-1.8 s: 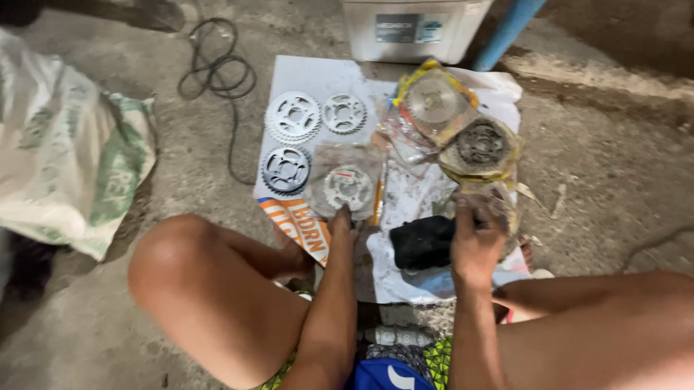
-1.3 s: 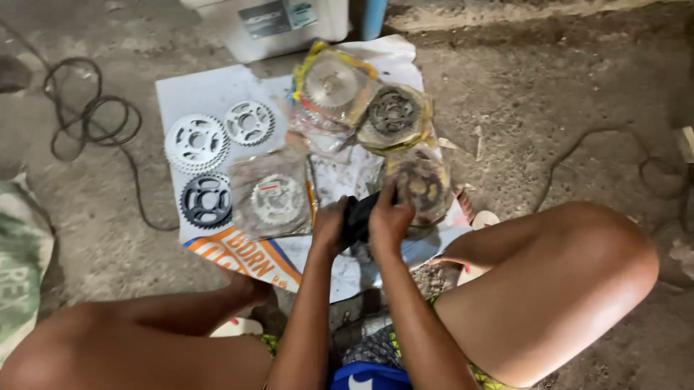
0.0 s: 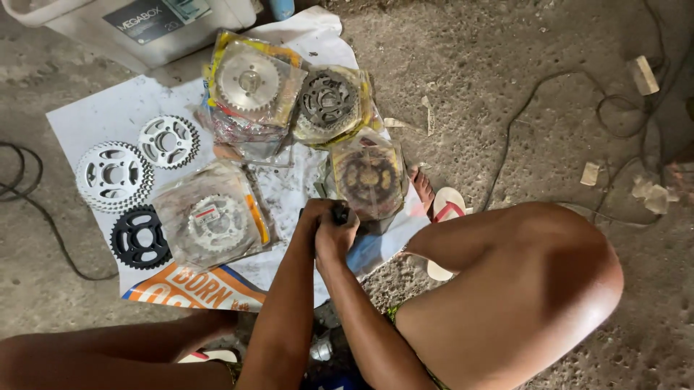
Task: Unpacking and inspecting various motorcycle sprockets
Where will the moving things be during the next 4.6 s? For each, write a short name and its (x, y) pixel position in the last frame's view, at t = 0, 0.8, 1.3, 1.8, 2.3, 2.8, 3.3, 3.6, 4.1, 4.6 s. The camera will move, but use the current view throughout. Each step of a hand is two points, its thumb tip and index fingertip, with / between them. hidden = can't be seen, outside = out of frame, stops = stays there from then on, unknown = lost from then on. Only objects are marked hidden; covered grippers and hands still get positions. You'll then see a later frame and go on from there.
black cloth: (339, 213) (330, 230) (327, 235) (327, 235) (327, 231) (322, 226) (293, 244) (282, 252) (261, 281) (302, 282)
black sprocket: (369, 178) (369, 178) (369, 178) (352, 181) (342, 171) (277, 165) (275, 182) (278, 189) (250, 206) (277, 195)
yellow TSR sprocket package: (367, 178) (367, 178) (367, 178) (349, 181) (339, 172) (262, 169) (248, 196) (236, 213) (177, 250) (211, 258)
left hand: (330, 199)/(329, 202) (323, 197)/(325, 204) (331, 205)/(331, 212) (324, 196)/(317, 208) (320, 180)/(315, 189) (257, 171)/(253, 180) (218, 189)/(218, 199) (159, 213)/(204, 200) (182, 233)/(199, 219) (164, 237)/(188, 220)
right hand: (326, 211)/(343, 209) (351, 202)/(352, 199) (350, 202)/(354, 197) (356, 200)/(360, 199) (358, 195)/(364, 199) (351, 193)/(352, 191) (301, 189)/(306, 190) (295, 202)/(286, 198) (246, 240)/(249, 246) (281, 244)/(289, 235)

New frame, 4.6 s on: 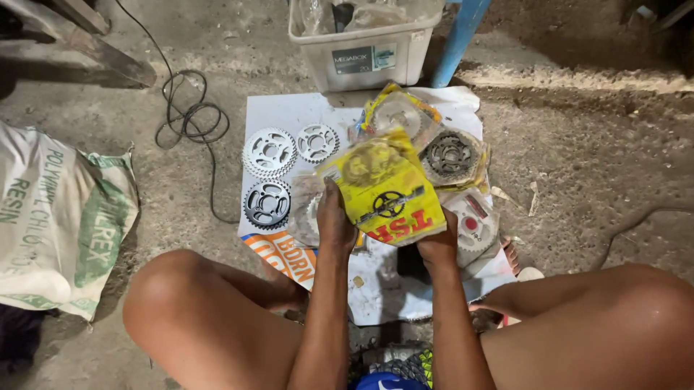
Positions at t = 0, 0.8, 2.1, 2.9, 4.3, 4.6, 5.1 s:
black cloth: (411, 260) (433, 241) (424, 190) (398, 233) (414, 221) (413, 216) (414, 207)
black sprocket: (426, 179) (453, 180) (391, 186) (381, 195) (391, 200) (393, 197) (379, 198)
yellow TSR sprocket package: (385, 192) (373, 212) (385, 198) stops
left hand: (326, 178)/(342, 175) (334, 205)/(340, 212) (356, 179)/(379, 165) (352, 177)/(370, 175) (355, 178)/(365, 182) (360, 172)/(369, 175) (345, 173)/(354, 184)
right hand: (406, 222)/(416, 216) (480, 199)/(478, 201) (420, 180)/(418, 174) (420, 182)/(415, 171) (426, 181)/(418, 185) (432, 183)/(426, 181) (414, 187)/(410, 201)

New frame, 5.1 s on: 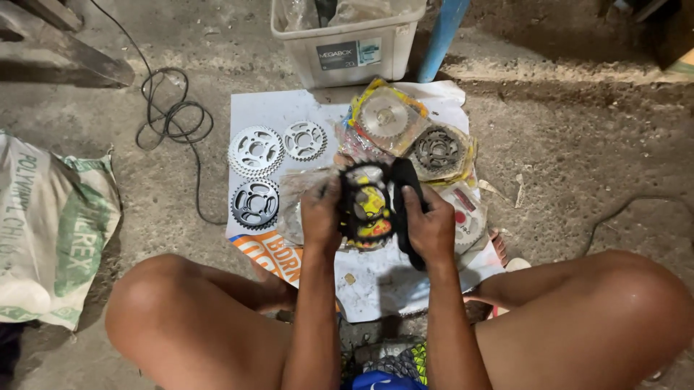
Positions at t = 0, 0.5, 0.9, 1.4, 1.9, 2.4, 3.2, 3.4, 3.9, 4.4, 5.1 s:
black cloth: (406, 211) (391, 236) (433, 225) (417, 206) (417, 196) (408, 200) (427, 227) (387, 228) (381, 255) (383, 242) (406, 191)
black sprocket: (370, 204) (374, 195) (378, 202) (393, 207) (393, 211) (395, 200) (395, 174) (395, 176) (389, 178) (398, 179) (382, 190)
left hand: (336, 177)/(345, 188) (336, 172)/(344, 183) (336, 173)/(349, 187) (368, 184)/(378, 200) (378, 190)/(388, 204) (377, 183)/(391, 187) (362, 184)/(378, 174) (355, 182)/(372, 175) (348, 184)/(364, 174) (363, 192)/(374, 182) (337, 181)/(347, 176)
right hand: (405, 190)/(401, 205) (409, 188)/(402, 201) (462, 179)/(451, 182) (403, 192)/(405, 188) (410, 189)/(408, 178) (397, 194)/(405, 179) (373, 203)/(376, 194) (405, 192)/(408, 186) (384, 203)/(382, 193) (396, 201)/(389, 196) (400, 190)/(405, 182)

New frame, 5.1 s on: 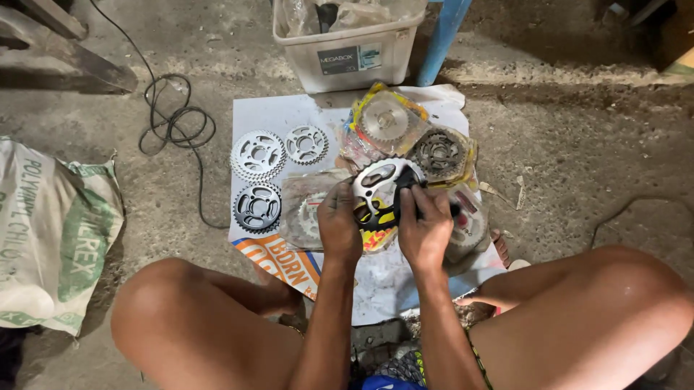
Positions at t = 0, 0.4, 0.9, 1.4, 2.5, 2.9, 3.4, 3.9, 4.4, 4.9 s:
black cloth: (410, 195) (396, 249) (385, 256) (401, 254) (379, 245) (390, 249) (423, 221) (424, 243) (426, 235) (440, 227)
black sprocket: (386, 194) (373, 197) (386, 199) (387, 207) (365, 199) (355, 194) (381, 206) (394, 224) (392, 227) (400, 235)
left hand: (341, 185)/(351, 180) (323, 184)/(339, 181) (336, 184)/(352, 182) (351, 181)/(366, 188) (324, 181)/(340, 190) (308, 180)/(329, 183) (356, 183)/(365, 194) (388, 210)/(386, 229) (386, 214)/(388, 229) (371, 210)/(378, 223)
right hand: (404, 193)/(409, 186) (396, 203)/(396, 201) (426, 188)/(413, 197) (439, 190)/(428, 200) (391, 202)/(399, 199) (380, 215)/(386, 214) (440, 189)/(442, 189) (440, 193)/(431, 209) (435, 198)/(428, 207) (467, 194)/(450, 194)

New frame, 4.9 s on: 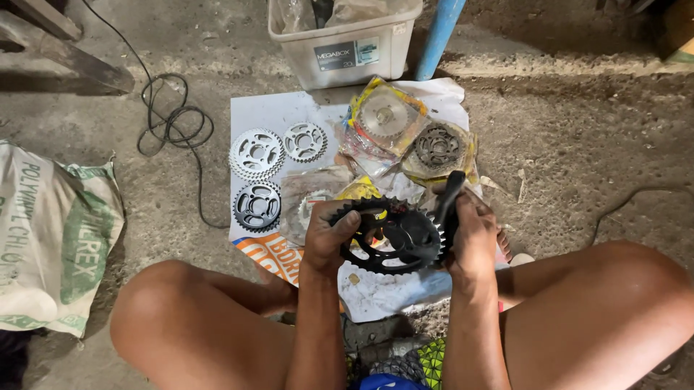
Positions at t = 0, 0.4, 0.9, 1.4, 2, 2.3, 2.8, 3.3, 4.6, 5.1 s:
black cloth: (432, 225) (406, 244) (434, 231) (386, 241) (413, 213) (414, 223) (400, 220) (393, 226) (373, 257) (380, 250)
black sprocket: (389, 235) (394, 203) (372, 207) (341, 201) (372, 213) (384, 222) (366, 213) (374, 214) (328, 207) (345, 207)
left hand: (359, 211)/(367, 224) (369, 179)/(364, 171) (317, 186)/(363, 165) (293, 184)/(335, 157) (332, 193)/(365, 178) (355, 197)/(385, 189) (328, 186)/(360, 178) (336, 188)/(363, 178) (284, 189)/(322, 165) (298, 187)/(335, 168)
right hand: (457, 191)/(440, 191) (430, 201)/(421, 213) (474, 190)/(466, 185) (378, 217)/(388, 200) (428, 189)/(429, 191) (429, 189)/(435, 188) (392, 212)/(401, 188) (385, 207)/(387, 194) (374, 221)/(371, 216) (372, 222)/(369, 213)

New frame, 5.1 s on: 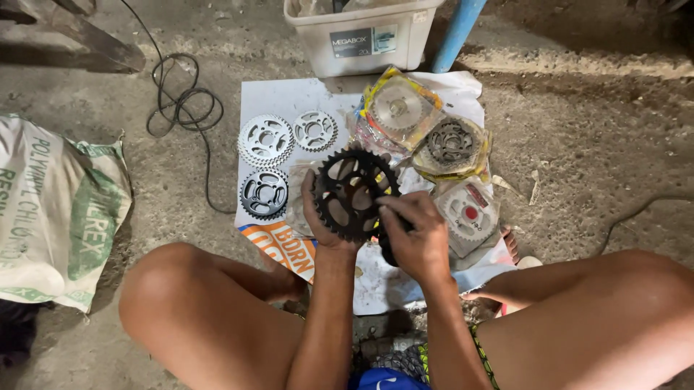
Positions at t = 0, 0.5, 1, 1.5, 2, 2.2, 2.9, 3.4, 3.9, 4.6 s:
black cloth: (390, 241) (385, 264) (394, 250) (394, 239) (400, 248) (411, 245) (422, 243) (429, 239) (423, 243) (410, 251)
black sprocket: (356, 194) (368, 197) (412, 187) (396, 179) (413, 188) (431, 186) (454, 190) (450, 191) (446, 190) (435, 199)
yellow TSR sprocket package: (360, 189) (360, 189) (360, 189) (360, 189) (360, 189) (360, 189) (375, 197) (380, 194) (373, 182) (355, 181)
left hand: (308, 170)/(348, 152) (331, 183)/(356, 164) (415, 229)/(407, 160) (361, 191)/(386, 167) (422, 233)/(415, 167) (406, 198)/(403, 159) (368, 222)/(356, 232) (393, 223)/(373, 232) (367, 197)/(356, 205) (321, 191)/(328, 173)
right hand: (384, 211)/(381, 201) (378, 220)/(368, 211) (427, 205)/(408, 194) (388, 209)/(394, 185) (434, 190)/(419, 198) (429, 187)/(427, 204) (456, 190)/(453, 196) (453, 185)/(449, 192) (456, 189)/(451, 194) (482, 203)/(466, 197)

